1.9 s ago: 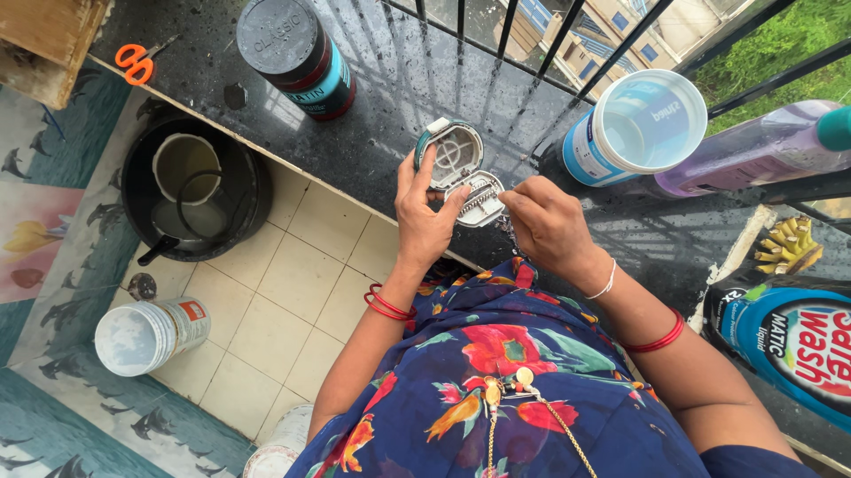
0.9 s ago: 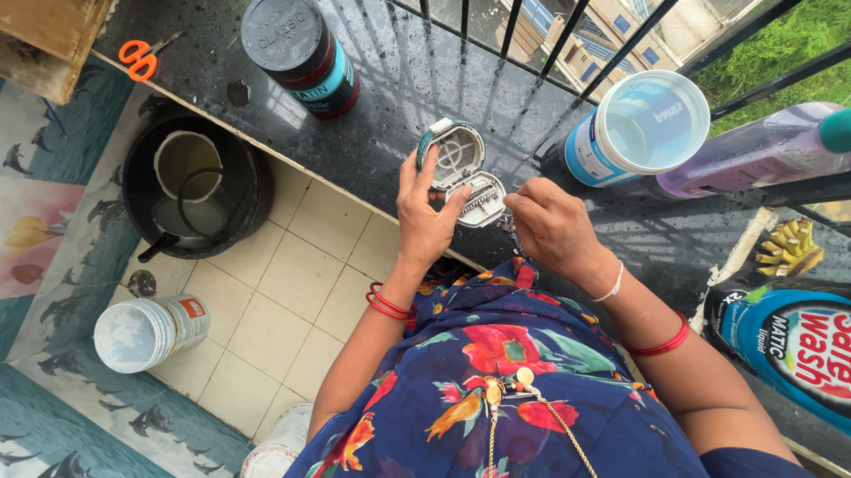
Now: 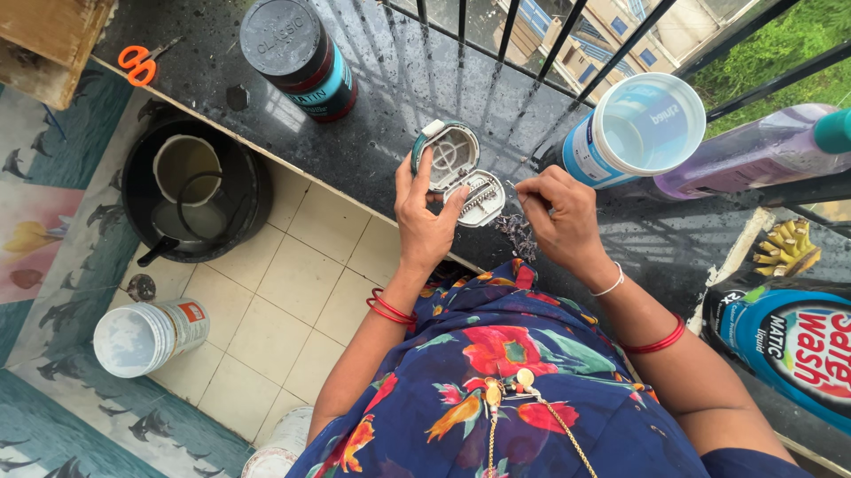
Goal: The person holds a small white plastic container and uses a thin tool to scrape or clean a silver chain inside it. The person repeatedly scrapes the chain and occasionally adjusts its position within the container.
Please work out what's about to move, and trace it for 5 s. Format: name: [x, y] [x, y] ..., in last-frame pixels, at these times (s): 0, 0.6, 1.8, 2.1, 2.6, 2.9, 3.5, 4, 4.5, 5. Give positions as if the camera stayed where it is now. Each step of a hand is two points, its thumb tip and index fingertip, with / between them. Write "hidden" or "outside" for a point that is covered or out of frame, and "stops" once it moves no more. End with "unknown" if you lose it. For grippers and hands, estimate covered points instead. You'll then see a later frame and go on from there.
right hand: [524, 195]/[520, 189] [523, 191]/[521, 189] [515, 202]/[508, 194] [518, 202]/[511, 193] [512, 204]/[507, 197] [511, 206]/[506, 197] [511, 206]/[504, 199] [516, 200]/[511, 196] stops

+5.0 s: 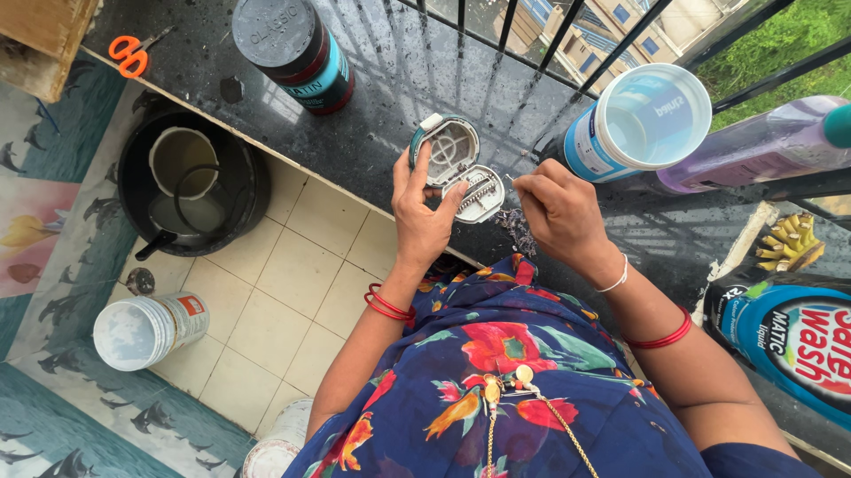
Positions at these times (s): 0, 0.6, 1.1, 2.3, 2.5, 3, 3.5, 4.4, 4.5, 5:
white and teal hinged plastic container: [460, 169] [458, 169] [458, 168] [465, 170] [466, 171] [452, 168] [432, 175] [424, 156] stops
thin metal pin tool: [511, 178] [512, 182] [515, 183] [515, 186] [517, 186] [531, 184] [536, 183] [520, 184] [522, 185] [558, 165]
left hand: [466, 184]/[430, 140] [466, 184]/[430, 139] [465, 185]/[429, 139] [472, 191]/[446, 148] [472, 191]/[450, 150] [453, 189]/[419, 144] [435, 183]/[407, 152] [506, 192]/[505, 181] [509, 191]/[508, 186] [492, 187]/[492, 185]
right hand: [519, 190]/[517, 186] [523, 195]/[517, 189] [528, 192]/[525, 188] [527, 194]/[524, 191] [527, 194]/[526, 193] [544, 192]/[542, 185] [547, 189]/[544, 183] [534, 194]/[530, 187] [535, 194]/[532, 189] [575, 179]/[571, 180]

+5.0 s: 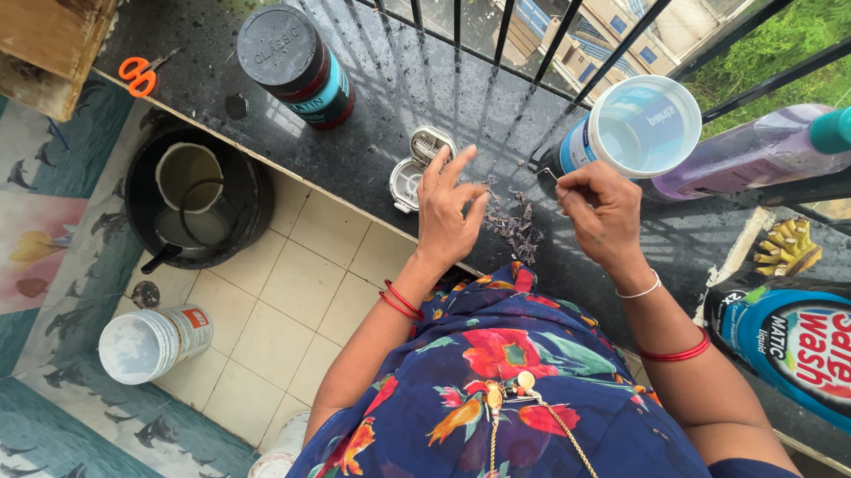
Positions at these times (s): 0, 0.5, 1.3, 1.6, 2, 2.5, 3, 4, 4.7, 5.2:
white and teal hinged plastic container: [418, 169] [418, 169] [418, 169] [418, 169] [409, 178] [426, 197] [438, 194] [448, 202] [453, 202] [457, 206]
thin metal pin tool: [548, 174] [547, 175] [537, 183] [520, 173] [500, 180] [509, 181] [511, 183] [480, 190] [491, 205] [504, 189]
left hand: [485, 197]/[485, 195] [483, 193]/[474, 200] [436, 188]/[418, 161] [404, 189]/[365, 169] [401, 197]/[381, 178] [422, 190]/[412, 172] [427, 193]/[417, 173] [441, 194]/[435, 176] stops
right hand: [565, 187]/[561, 188] [561, 189]/[560, 187] [546, 194]/[547, 191] [536, 193]/[535, 177] [520, 196]/[520, 190] [518, 190]/[518, 185] [523, 192]/[520, 190] [490, 199]/[486, 193] [511, 212]/[506, 206] [517, 193]/[513, 188]

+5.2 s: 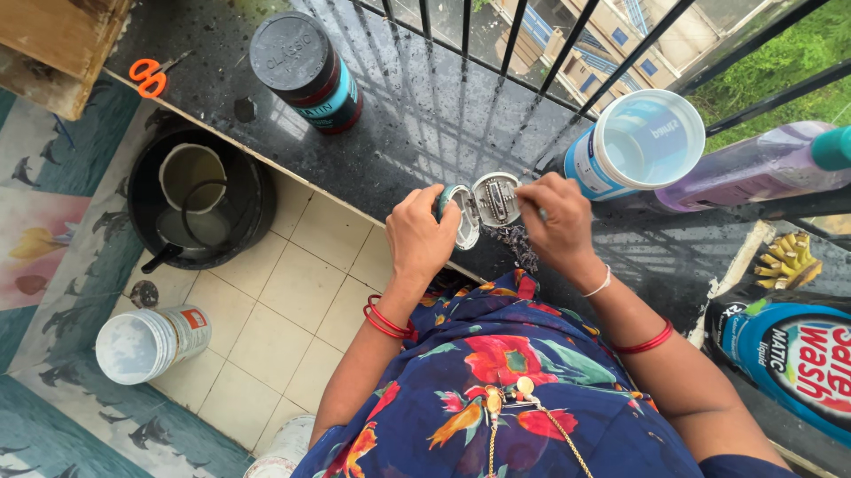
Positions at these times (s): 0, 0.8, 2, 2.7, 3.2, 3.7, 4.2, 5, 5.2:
white and teal hinged plastic container: [479, 207] [481, 207] [463, 193] [479, 203] [483, 207] stops
thin metal pin tool: [511, 195] [505, 195] [532, 204] [514, 188] [513, 182] [512, 185] [508, 186] [510, 195] [512, 194]
left hand: [449, 201]/[440, 186] [452, 202]/[445, 186] [434, 189]/[426, 176] [451, 199]/[445, 186] stops
right hand: [523, 199]/[520, 194] [514, 200]/[511, 194] [547, 212]/[546, 206] [522, 190]/[522, 184] [525, 186]/[520, 182] [526, 187]/[519, 184] [521, 188]/[516, 185] [521, 197]/[516, 196] [524, 195]/[521, 195]

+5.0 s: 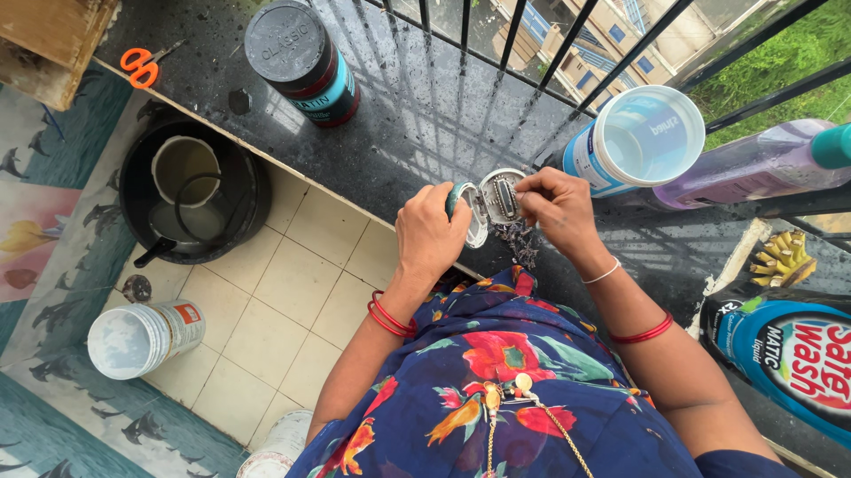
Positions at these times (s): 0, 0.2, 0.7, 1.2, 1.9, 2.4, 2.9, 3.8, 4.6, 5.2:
thin metal pin tool: [512, 191] [515, 191] [510, 192] [522, 192] [518, 192] [506, 196] [516, 201] [510, 201] [507, 202] [535, 190]
right hand: [523, 193]/[519, 193] [527, 191]/[523, 191] [517, 193]/[514, 193] [533, 190]/[530, 187] [533, 194]/[529, 191] [515, 201]/[511, 197] [531, 206]/[528, 202] [522, 207]/[519, 203] [520, 211]/[514, 205] [545, 196]/[543, 192]

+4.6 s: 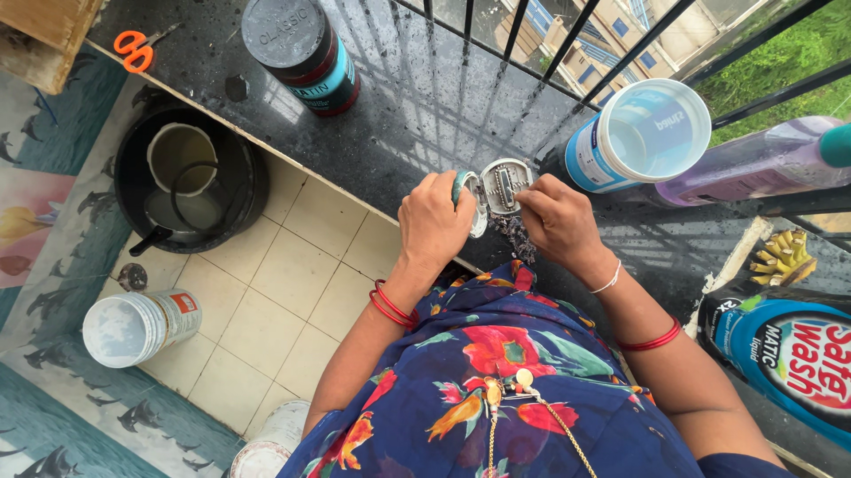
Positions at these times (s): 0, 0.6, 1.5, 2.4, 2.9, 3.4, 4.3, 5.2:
white and teal hinged plastic container: [492, 194] [491, 188] [487, 184] [474, 189] [476, 190] [475, 190] [478, 187] [479, 184]
thin metal pin tool: [511, 195] [539, 183] [511, 185] [500, 193] [504, 189] [510, 193] stops
left hand: [463, 188]/[456, 180] [455, 183]/[445, 167] [463, 182]/[460, 160] [457, 176]/[447, 175] [460, 177]/[450, 176] [460, 177]/[448, 176] [460, 177]/[451, 174] [466, 182]/[451, 167]
right hand: [524, 204]/[518, 198] [549, 190]/[547, 186] [524, 187]/[524, 180] [514, 203]/[506, 194] [514, 198]/[511, 191] [520, 201]/[516, 194] stops

